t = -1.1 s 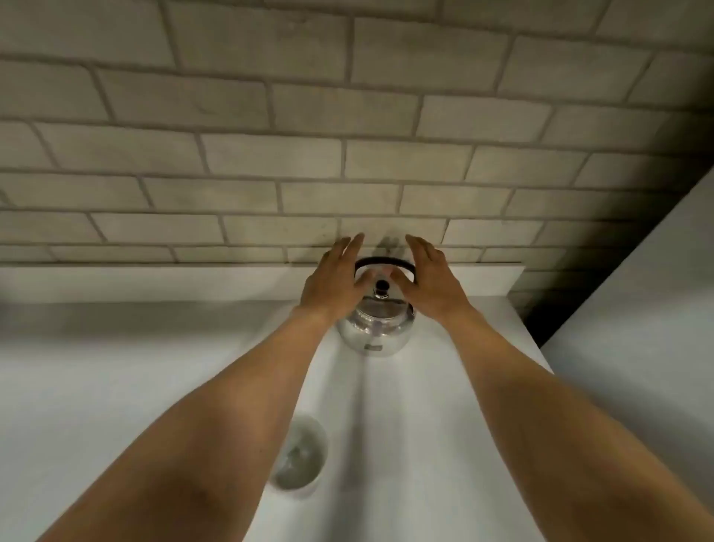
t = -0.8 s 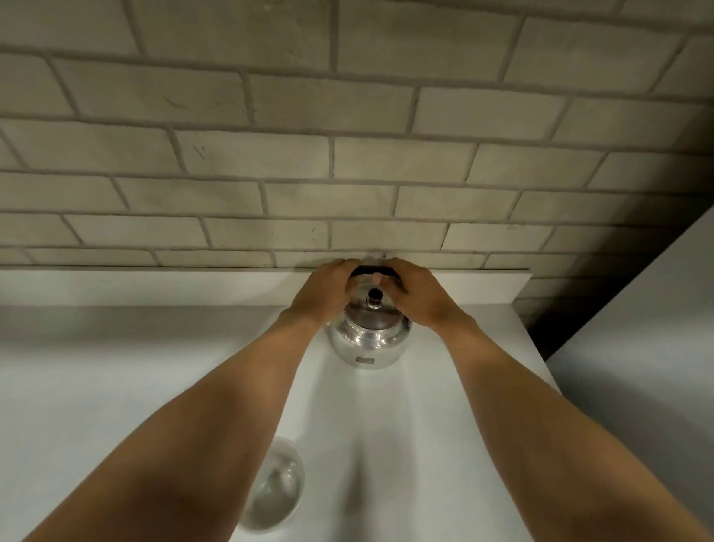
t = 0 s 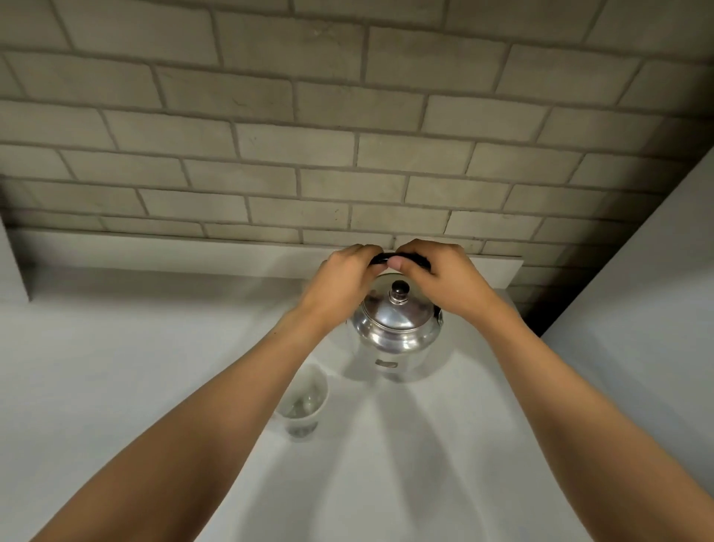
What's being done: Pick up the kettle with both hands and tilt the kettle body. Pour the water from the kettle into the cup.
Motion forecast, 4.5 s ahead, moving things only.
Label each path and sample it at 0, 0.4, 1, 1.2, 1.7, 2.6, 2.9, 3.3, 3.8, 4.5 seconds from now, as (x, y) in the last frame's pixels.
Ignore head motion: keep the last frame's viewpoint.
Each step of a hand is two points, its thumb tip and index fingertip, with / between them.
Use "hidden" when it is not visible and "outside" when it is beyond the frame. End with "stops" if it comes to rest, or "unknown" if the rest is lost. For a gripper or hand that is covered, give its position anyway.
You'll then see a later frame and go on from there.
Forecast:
silver metal kettle with black handle: (395, 321) (414, 363) (411, 398) (410, 401) (409, 400) (422, 393) (427, 390) (427, 386) (427, 383) (420, 381)
left hand: (381, 263)/(378, 264) (400, 385)/(395, 340) (412, 410)/(384, 355) (409, 411)/(380, 356) (398, 408)/(369, 356) (403, 395)/(374, 346) (404, 392)/(374, 343) (402, 389)/(372, 340) (401, 388)/(372, 340) (397, 386)/(371, 340)
right hand: (394, 256)/(391, 260) (403, 293)/(404, 292) (379, 326)/(383, 317) (361, 332)/(369, 315) (323, 344)/(337, 327) (302, 344)/(325, 330) (303, 339)/(330, 325) (304, 336)/(332, 322) (304, 336)/(334, 319) (299, 332)/(329, 314)

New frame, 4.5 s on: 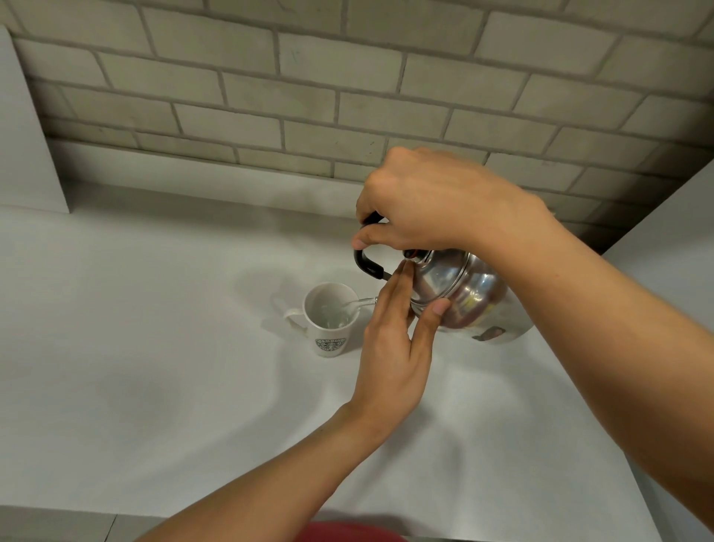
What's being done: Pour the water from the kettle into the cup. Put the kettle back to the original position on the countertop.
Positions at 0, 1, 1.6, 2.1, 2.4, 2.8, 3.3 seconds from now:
silver metal kettle with black handle: (464, 288) (453, 297) (451, 308) (446, 308) (431, 274) (401, 226) (399, 223)
left hand: (439, 294)/(411, 258) (424, 301)/(397, 266) (431, 308)/(417, 280) (411, 255)/(420, 229) (403, 221)/(414, 204) (380, 182)/(389, 170) (381, 183)/(392, 175)
right hand: (348, 238)/(375, 227) (340, 242)/(363, 229) (406, 233)/(409, 229) (441, 245)/(441, 232) (460, 223)/(452, 206) (446, 202)/(439, 194) (439, 201)/(431, 193)

